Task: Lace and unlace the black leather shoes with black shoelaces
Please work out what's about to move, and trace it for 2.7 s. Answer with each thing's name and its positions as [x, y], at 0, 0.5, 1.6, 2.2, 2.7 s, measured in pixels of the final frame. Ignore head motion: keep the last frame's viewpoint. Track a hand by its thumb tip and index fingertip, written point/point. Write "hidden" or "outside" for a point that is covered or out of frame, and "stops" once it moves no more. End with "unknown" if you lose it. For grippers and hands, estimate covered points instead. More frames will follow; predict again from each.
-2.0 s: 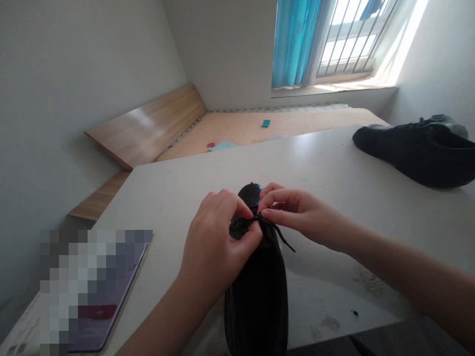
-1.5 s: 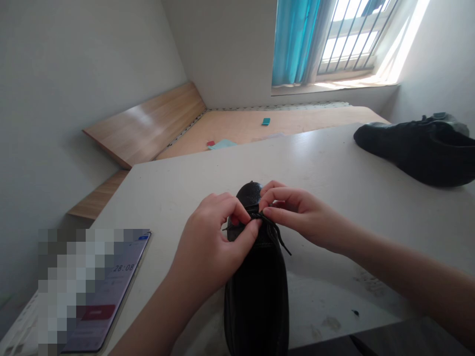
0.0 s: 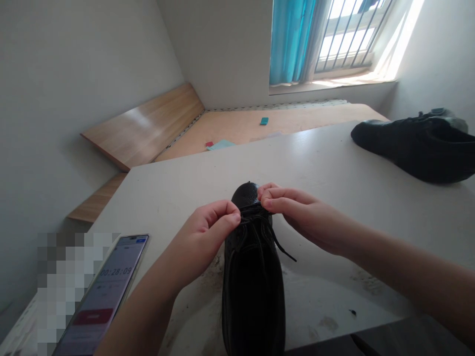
left hand: [242, 213]/[235, 230] [237, 224]/[226, 238] [233, 234]/[219, 248] [239, 222]/[223, 243] [245, 214]/[230, 240]
right hand: [261, 203]/[271, 214] [269, 206]/[277, 215] [274, 216]/[293, 220] [281, 318]/[268, 327] unknown

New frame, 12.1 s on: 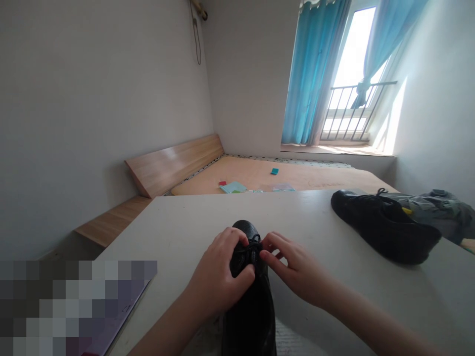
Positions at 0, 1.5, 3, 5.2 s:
black leather shoe: [250, 293] [264, 296] [256, 300] [247, 289]
black shoelace: [253, 248] [265, 253] [272, 274] [259, 265]
left hand: [246, 264]/[249, 248] [250, 267]/[253, 264] [248, 279]/[244, 278] [220, 348]/outside
right hand: [259, 254]/[263, 255] [268, 256]/[268, 254] [330, 344]/[298, 347] outside

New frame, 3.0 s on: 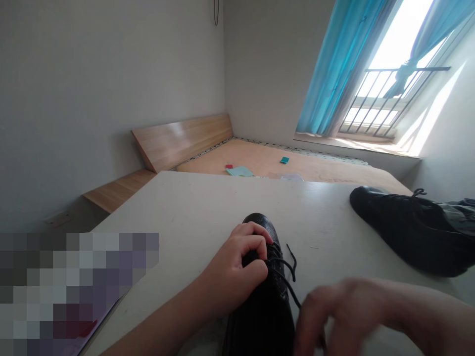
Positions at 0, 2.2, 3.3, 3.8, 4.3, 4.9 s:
black shoelace: [276, 263] [263, 257] [273, 251] [278, 240] [265, 264] [267, 254]
left hand: [260, 270]/[256, 269] outside [270, 249]/[269, 257] [266, 243]/[266, 254] [256, 239]/[256, 250] [253, 256]/[255, 260]
right hand: outside outside [280, 244]/[281, 253] [339, 204]/[345, 202] outside [279, 252]/[276, 255]

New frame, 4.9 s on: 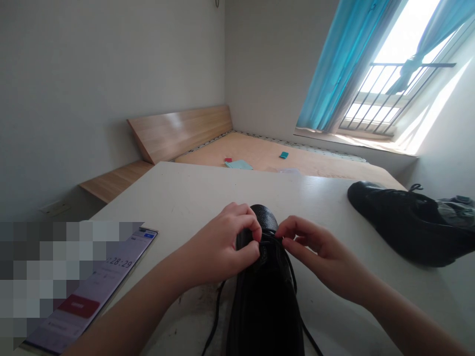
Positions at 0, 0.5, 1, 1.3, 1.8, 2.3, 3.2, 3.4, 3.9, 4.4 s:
black shoelace: [268, 241] [262, 239] [261, 236] [269, 234] [274, 240] [284, 244] [274, 238] stops
left hand: [253, 243]/[255, 247] [252, 239]/[252, 238] [260, 217]/[248, 227] [261, 225]/[265, 240] unknown
right hand: [279, 240]/[276, 243] [275, 244]/[267, 247] [276, 243]/[269, 244] [282, 245]/[280, 243] [290, 248]/[302, 264] unknown

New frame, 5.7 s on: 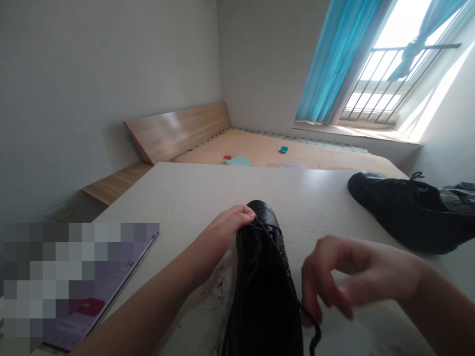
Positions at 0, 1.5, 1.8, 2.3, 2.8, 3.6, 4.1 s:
black shoelace: [269, 236] [275, 224] [273, 213] [287, 226] [288, 254] [279, 235] [262, 227]
left hand: [252, 215]/[255, 223] [263, 226]/[259, 235] [252, 202]/[239, 229] [271, 248]/[276, 274] [263, 244]/[253, 249] unknown
right hand: [324, 284]/[343, 317] [302, 201]/[294, 221] [299, 203]/[296, 218] [315, 188]/[302, 212] [357, 188]/[308, 249] [337, 271]/[319, 277] [278, 219]/[275, 226]

